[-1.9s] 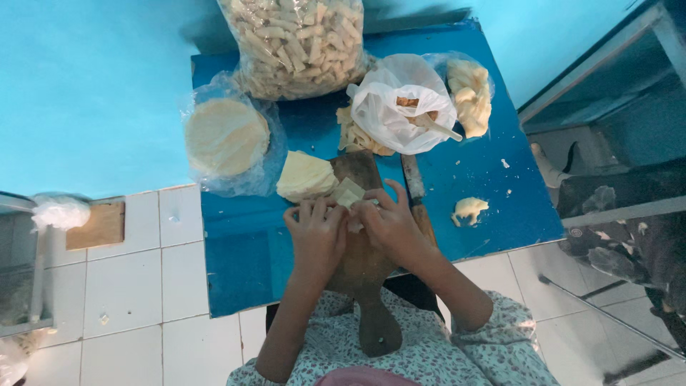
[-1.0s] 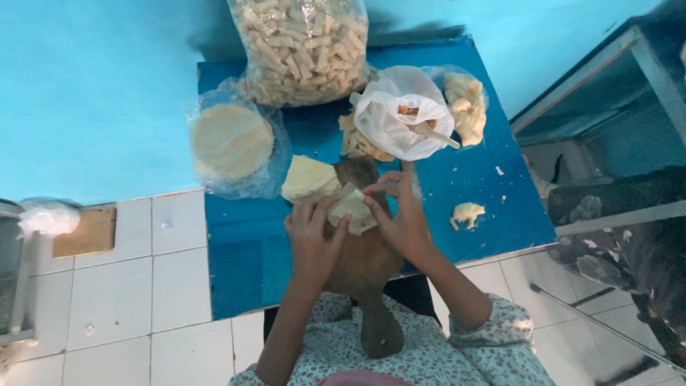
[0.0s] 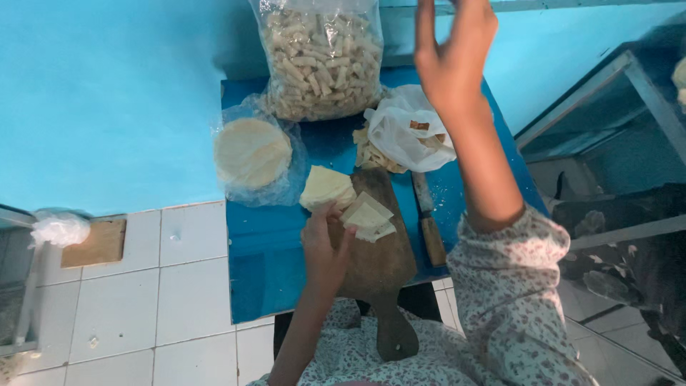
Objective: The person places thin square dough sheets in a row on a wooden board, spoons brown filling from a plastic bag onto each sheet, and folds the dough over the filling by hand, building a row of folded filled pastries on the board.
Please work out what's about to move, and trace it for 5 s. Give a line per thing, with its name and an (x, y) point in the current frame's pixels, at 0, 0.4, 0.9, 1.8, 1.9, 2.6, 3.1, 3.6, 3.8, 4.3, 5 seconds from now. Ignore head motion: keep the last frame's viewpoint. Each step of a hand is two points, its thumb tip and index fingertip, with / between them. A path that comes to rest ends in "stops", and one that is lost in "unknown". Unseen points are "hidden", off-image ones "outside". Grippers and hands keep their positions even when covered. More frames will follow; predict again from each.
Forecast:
small pale plastic spoon: (439, 146) (443, 147) (444, 141) (461, 144) (461, 144) (463, 140) (460, 145) (395, 216) (386, 220) (384, 226) (444, 135)
left hand: (355, 227)/(334, 202) (364, 230)/(346, 207) (362, 229)/(345, 210) (361, 239)/(344, 230) (362, 238)/(344, 228) (362, 231)/(348, 228) (362, 232)/(355, 229) (354, 230)/(348, 216) (357, 229)/(350, 214) (359, 229)/(352, 216) (370, 236)/(361, 219)

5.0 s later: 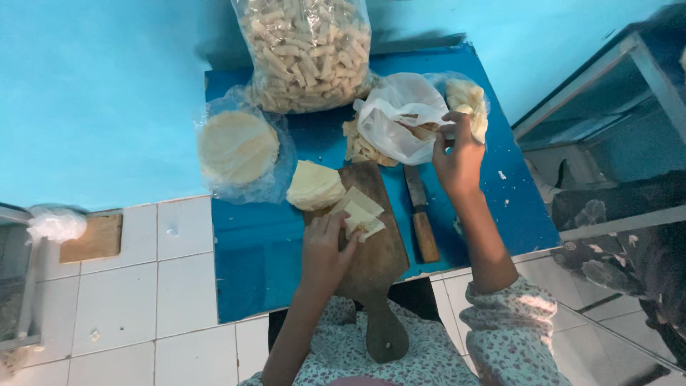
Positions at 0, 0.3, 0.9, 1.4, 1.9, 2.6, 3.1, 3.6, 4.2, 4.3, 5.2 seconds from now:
small pale plastic spoon: (435, 128) (450, 129) (455, 133) (451, 138) (445, 132) (393, 204) (376, 220) (448, 136) (439, 139) stops
right hand: (443, 131)/(453, 116) (465, 129)/(481, 116) (480, 131)/(496, 119) (472, 137)/(486, 126) (453, 135)/(464, 124) (422, 201)/(432, 185) (411, 220)/(413, 213) (461, 137)/(474, 116) (371, 231)/(381, 202) (370, 229)/(381, 200) (362, 235)/(366, 210)

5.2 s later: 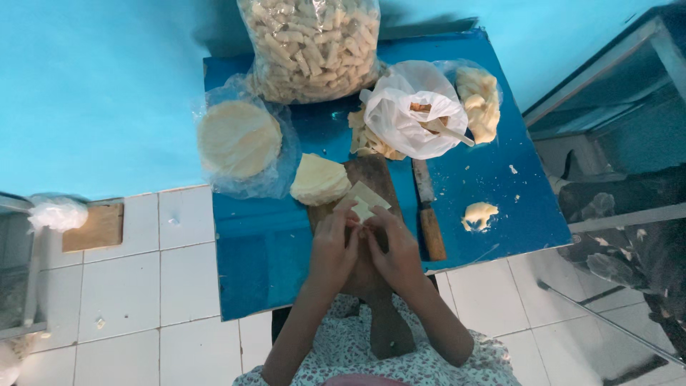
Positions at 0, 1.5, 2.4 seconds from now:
left hand: (357, 230)/(355, 203) (357, 230)/(359, 195) (356, 228)/(358, 223)

